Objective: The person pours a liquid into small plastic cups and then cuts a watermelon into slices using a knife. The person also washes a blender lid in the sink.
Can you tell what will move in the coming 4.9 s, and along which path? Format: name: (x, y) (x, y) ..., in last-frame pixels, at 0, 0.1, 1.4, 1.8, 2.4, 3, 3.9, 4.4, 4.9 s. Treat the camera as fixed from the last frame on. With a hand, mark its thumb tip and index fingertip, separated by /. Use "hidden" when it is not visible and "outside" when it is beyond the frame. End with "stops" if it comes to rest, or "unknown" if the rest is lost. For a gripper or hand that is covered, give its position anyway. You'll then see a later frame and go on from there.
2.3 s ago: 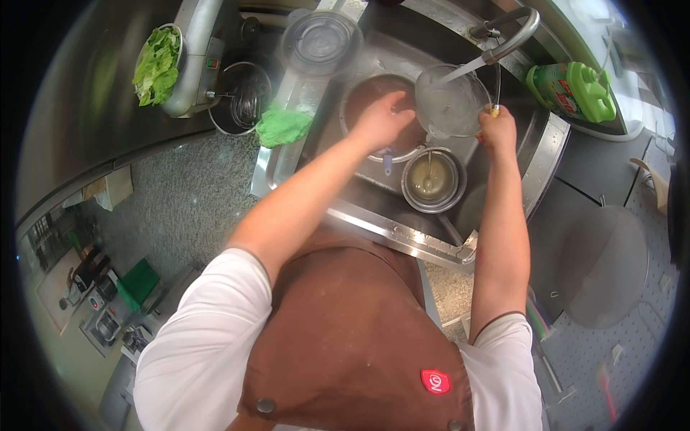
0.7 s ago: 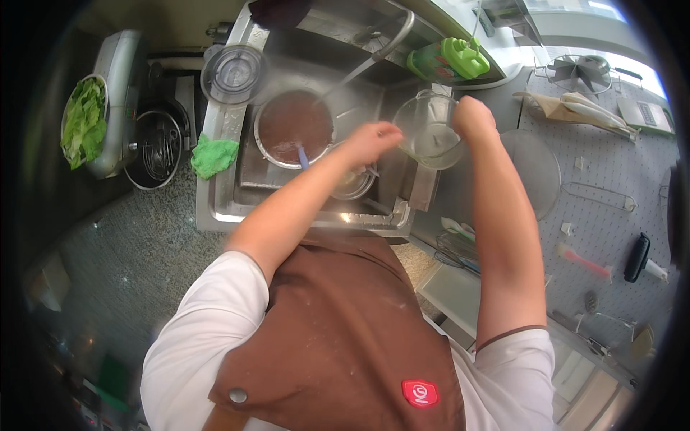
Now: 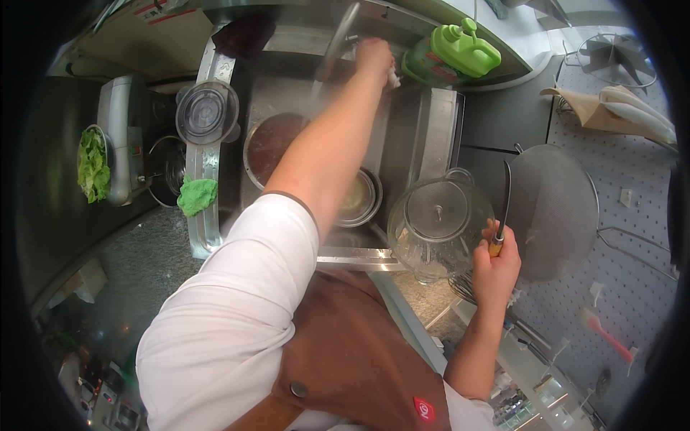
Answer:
clear glass chopper bowl: (440, 227) (442, 226) (557, 251) (445, 261) (394, 255) (196, 279) (90, 353) (74, 357) (76, 366)
curved knife with wooden handle: (503, 219) (507, 220) (550, 266) (575, 336) (524, 322) (179, 283) (79, 350) (67, 358) (74, 369)
round translucent chopper lid: (207, 112) (207, 112) (207, 112) (210, 105) (215, 94) (147, 322) (160, 378) (129, 381) (118, 390)
chopper blade with white shaft: (392, 77) (391, 70) (286, 259) hidden hidden hidden (173, 391) (136, 389) (121, 393)
left hand: (386, 44)/(388, 43) (382, 42)/(386, 41) (420, 313)/(475, 96) (206, 117)/(199, 86) (194, 112)/(180, 99) (154, 338)/(143, 340) (163, 388)/(168, 391) (132, 388)/(136, 390) (119, 394)/(121, 393)
right hand: (485, 243)/(492, 223) (487, 245)/(495, 225) (567, 212)/(588, 209) (532, 277)/(556, 272) (464, 261)/(495, 273) (167, 262)/(149, 270) (77, 348)/(77, 350) (66, 356)/(65, 357) (71, 366)/(71, 368)

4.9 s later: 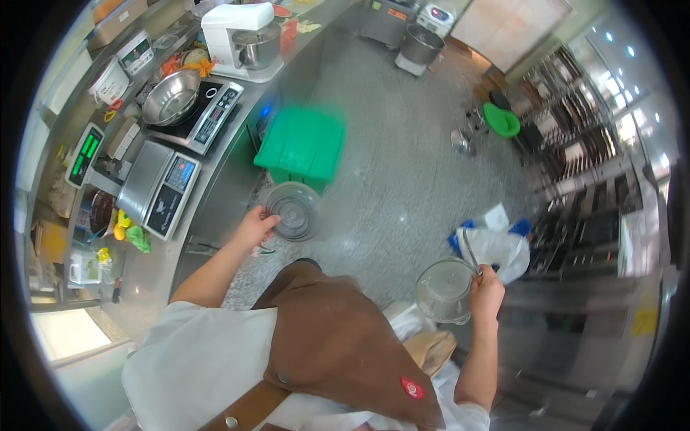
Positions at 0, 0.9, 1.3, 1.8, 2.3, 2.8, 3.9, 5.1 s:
clear glass chopper bowl: (446, 291) (432, 70) (358, 23) (315, 22) (311, 28) (284, 22) (276, 8) (276, 11)
curved knife with wooden handle: (472, 259) (437, 43) outside (318, 3) (313, 8) (291, 3) outside outside
round translucent chopper lid: (293, 211) (350, 43) (328, 16) (264, 6) (265, 4) (267, 3) outside (270, 1)
chopper blade with white shaft: (260, 249) (344, 75) (328, 41) (275, 24) (277, 19) (281, 16) (282, 13) (276, 2)
left hand: (278, 217)/(273, 218) (342, 55)/(341, 61) (322, 25)/(322, 30) (262, 14)/(264, 18) (263, 10)/(264, 15) (267, 8)/(269, 12) (272, 3)/(265, 11) outside
right hand: (476, 280)/(481, 270) (441, 46)/(440, 44) (369, 6)/(372, 6) (321, 6)/(321, 6) (318, 12)/(320, 13) (293, 7)/(293, 8) outside outside

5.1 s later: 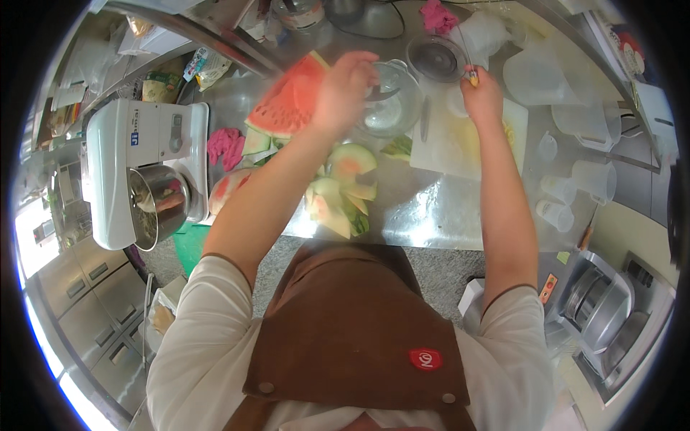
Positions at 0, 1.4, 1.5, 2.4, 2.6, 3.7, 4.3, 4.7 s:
curved knife with wooden handle: (469, 62) (406, 204) (406, 204) (406, 204) (408, 203) (302, 190) (288, 169) (301, 217)
black and steel chopper motor: (344, 9) (343, 4) (341, 4) (350, 29) stops
large peeled watermelon chunk: (275, 190) (275, 190) (275, 190) (275, 190) (272, 186) (279, 201) (258, 210) (256, 220)
left hand: (363, 65)/(373, 62) (307, 225)/(304, 209) (306, 231)/(302, 214) (263, 223)/(251, 211) (278, 197)/(260, 187) (267, 216)/(281, 200) (210, 205)/(257, 174) (218, 212)/(262, 183)
right hand: (465, 81)/(468, 71) (343, 1)/outside outside (414, 125)/(415, 116) (422, 207)/(427, 188) (307, 204)/(317, 190) (305, 205)/(316, 183) (325, 232)/(318, 212)

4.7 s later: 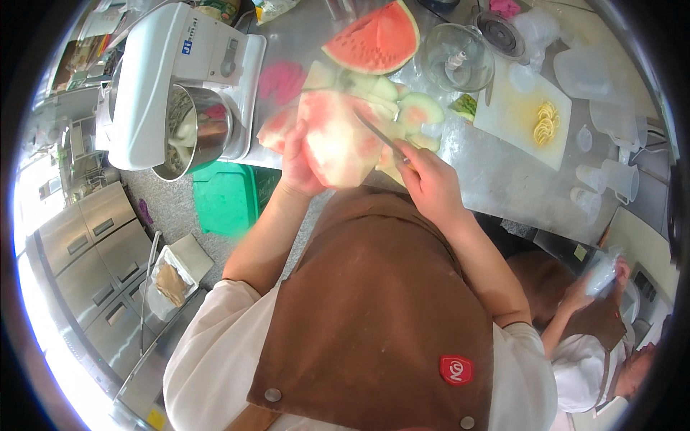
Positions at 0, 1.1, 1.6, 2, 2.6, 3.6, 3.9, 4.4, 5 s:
curved knife with wooden handle: (388, 143) (401, 136) (361, 159) (378, 153) (374, 153) (380, 148) (394, 158) (453, 150) (215, 239)
large peeled watermelon chunk: (339, 138) (332, 155) (333, 139) (340, 142) (341, 145) (346, 141) (349, 144) (342, 177) (207, 310)
left hand: (295, 120)/(347, 102) (290, 135)/(333, 119) (297, 120)/(334, 102) (299, 116)/(354, 105) (310, 123)/(343, 110) (331, 124)/(335, 112) (336, 130)/(340, 116) (319, 166)/(343, 151) (199, 314)/(205, 296)
right hand: (403, 168)/(401, 143) (406, 155)/(416, 157) (378, 176)/(388, 166) (395, 163)/(404, 157) (391, 169)/(399, 164) (400, 157)/(403, 152) (407, 162)/(410, 161) (456, 126)/(450, 139) (240, 235)/(241, 230)

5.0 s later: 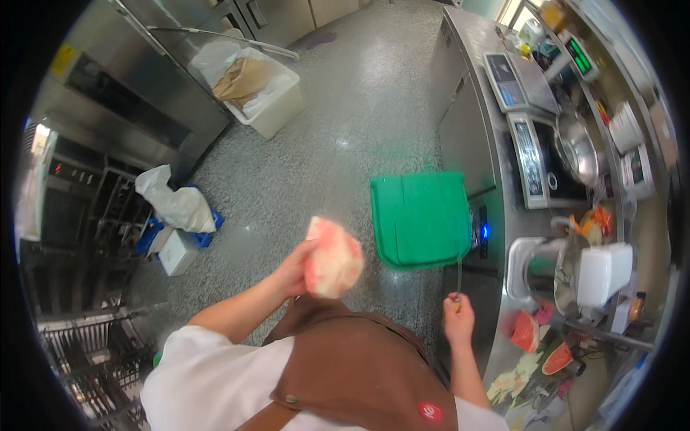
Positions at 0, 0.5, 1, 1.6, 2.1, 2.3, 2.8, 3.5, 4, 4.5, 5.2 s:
curved knife with wooden handle: (458, 286) (417, 142) (410, 1) outside outside outside outside outside outside outside (255, 92)
large peeled watermelon chunk: (332, 259) (248, 57) outside outside outside outside outside outside outside outside (350, 35)
left hand: (317, 238)/(341, 239) (235, 44)/(252, 53) outside outside outside outside outside outside outside outside (388, 18)/(360, 51)
right hand: (447, 301)/(450, 299) (410, 152)/(414, 154) (402, 2)/(402, 6) outside outside outside outside outside outside outside/(322, 1) (259, 78)/(256, 90)

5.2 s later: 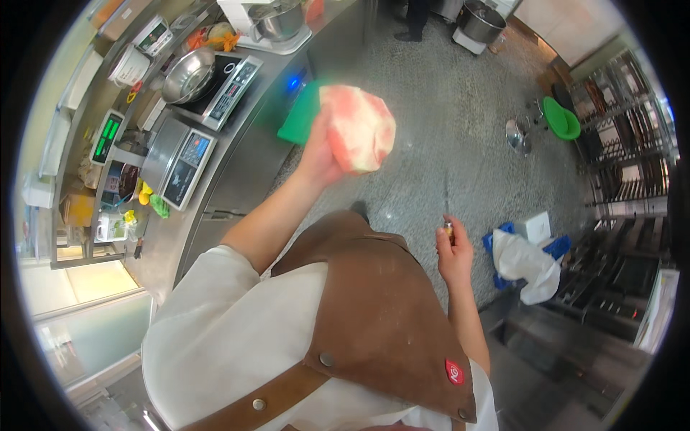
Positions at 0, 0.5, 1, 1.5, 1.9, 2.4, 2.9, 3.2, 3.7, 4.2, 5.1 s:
curved knife with wooden handle: (447, 213) (435, 38) outside outside outside outside outside outside outside outside outside
large peeled watermelon chunk: (358, 129) (416, 25) outside outside outside outside outside outside outside outside outside
left hand: (323, 100)/(364, 99) (398, 9)/(413, 16) outside outside outside outside outside outside outside outside outside
right hand: (439, 232)/(444, 222) (450, 48)/(451, 48) outside outside outside outside outside outside outside outside outside

